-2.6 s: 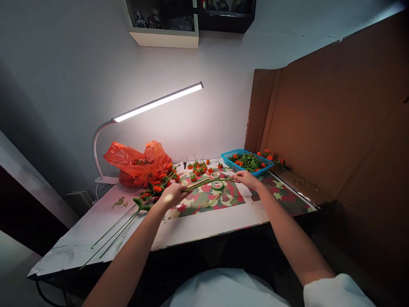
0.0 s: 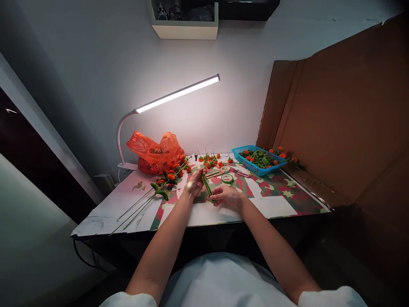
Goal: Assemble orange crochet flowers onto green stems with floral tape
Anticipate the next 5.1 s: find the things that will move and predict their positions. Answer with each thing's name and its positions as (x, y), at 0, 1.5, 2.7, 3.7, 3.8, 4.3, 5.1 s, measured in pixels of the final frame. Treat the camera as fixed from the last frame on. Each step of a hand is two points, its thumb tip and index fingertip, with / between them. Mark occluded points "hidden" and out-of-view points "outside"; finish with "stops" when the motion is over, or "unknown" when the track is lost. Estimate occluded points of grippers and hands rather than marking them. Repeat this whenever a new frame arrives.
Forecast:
long green stem: (207, 186) (205, 184) (198, 185) (202, 191) (203, 189) (212, 190) (202, 190)
pink-handled wire cutters: (242, 173) (242, 173) (242, 173) (225, 164) (219, 168) (220, 173) (218, 172)
right hand: (210, 199)/(212, 199) (210, 195)/(212, 198) (214, 185)/(214, 189) (225, 161)/(225, 167) (213, 164)/(217, 170) (211, 171)/(215, 175) (210, 171)/(216, 176)

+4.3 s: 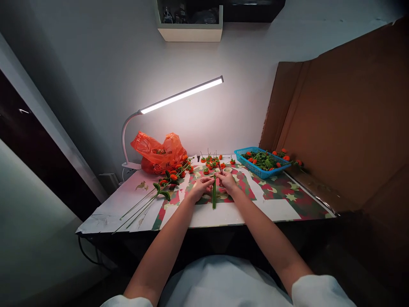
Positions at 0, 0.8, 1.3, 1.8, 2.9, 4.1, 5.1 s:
long green stem: (214, 191) (204, 191) (203, 186) (203, 186) (204, 185) (206, 184) (206, 188)
left hand: (215, 179)/(214, 181) (213, 175)/(214, 178) (209, 172)/(207, 177) (208, 172)/(207, 177) (211, 174)/(207, 181) stops

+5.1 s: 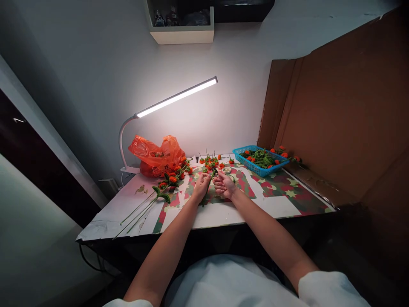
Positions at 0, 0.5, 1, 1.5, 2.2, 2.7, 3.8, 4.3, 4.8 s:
long green stem: (206, 188) (205, 186) (203, 180) (204, 179) (204, 179) (205, 178) (205, 181) (203, 185) (202, 186)

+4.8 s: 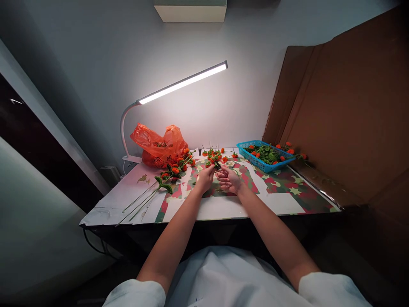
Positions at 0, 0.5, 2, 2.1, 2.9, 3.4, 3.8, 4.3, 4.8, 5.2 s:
long green stem: (205, 178) (203, 178) (199, 183) (199, 184) (199, 184) (198, 186) (198, 186) (198, 186) (199, 185) (205, 176)
right hand: (220, 166)/(225, 176) (221, 167)/(222, 176) (215, 173)/(217, 173) (215, 172)/(218, 175) (216, 174)/(218, 176) (217, 174)/(219, 176) (217, 174)/(218, 176) (217, 174)/(218, 176) stops

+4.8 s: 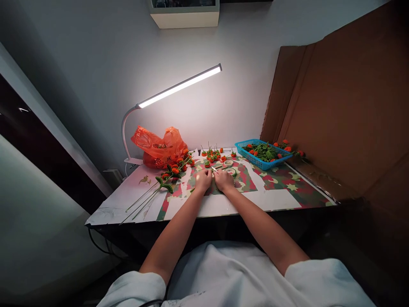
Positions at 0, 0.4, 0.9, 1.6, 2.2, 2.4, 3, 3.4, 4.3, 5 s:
long green stem: (198, 184) (203, 175) (199, 180) (197, 183) (196, 179) (196, 179) (196, 183) (206, 175) (212, 172) (213, 174)
pink-handled wire cutters: hidden hidden hidden hidden hidden hidden hidden (244, 162) (218, 163) (220, 165)
left hand: (211, 170)/(213, 176) (214, 169)/(214, 174) (212, 173)/(213, 177) (210, 174)/(212, 176) (207, 171)/(207, 174) (207, 170)/(207, 173) (207, 170)/(207, 174) (210, 165)/(208, 165) (216, 162)/(217, 154) (217, 166)/(219, 164)
right hand: (215, 173)/(217, 174) (216, 171)/(218, 173) (216, 172)/(219, 174) (215, 173)/(218, 175) (214, 174)/(217, 175) (213, 174)/(217, 176) (215, 171)/(218, 173) (242, 161)/(244, 165) (220, 162)/(223, 172) (220, 161)/(222, 173)

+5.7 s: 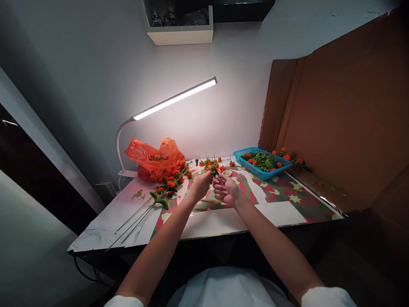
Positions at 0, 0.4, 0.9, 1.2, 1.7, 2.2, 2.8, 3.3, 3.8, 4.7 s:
long green stem: (207, 180) (205, 186) (202, 192) (203, 191) (200, 193) (207, 190) (211, 180) (204, 187) (205, 185) (208, 183)
pink-handled wire cutters: (217, 176) (214, 179) (214, 182) (222, 179) (243, 175) (248, 179) stops
left hand: (213, 177)/(211, 183) (212, 174)/(211, 182) (211, 176)/(210, 181) (212, 179)/(211, 183) (207, 174)/(203, 178) (214, 176)/(214, 179) (221, 177)/(219, 179) (208, 173)/(206, 176) (207, 172)/(205, 175) (208, 175)/(211, 172)
right hand: (217, 172)/(219, 182) (215, 171)/(216, 184) (215, 175)/(216, 187) (221, 172)/(222, 183) (241, 176)/(243, 175) (216, 176)/(216, 176) (230, 163)/(229, 165) (215, 179)/(215, 180) (212, 185)/(214, 186) (215, 187)/(217, 187)

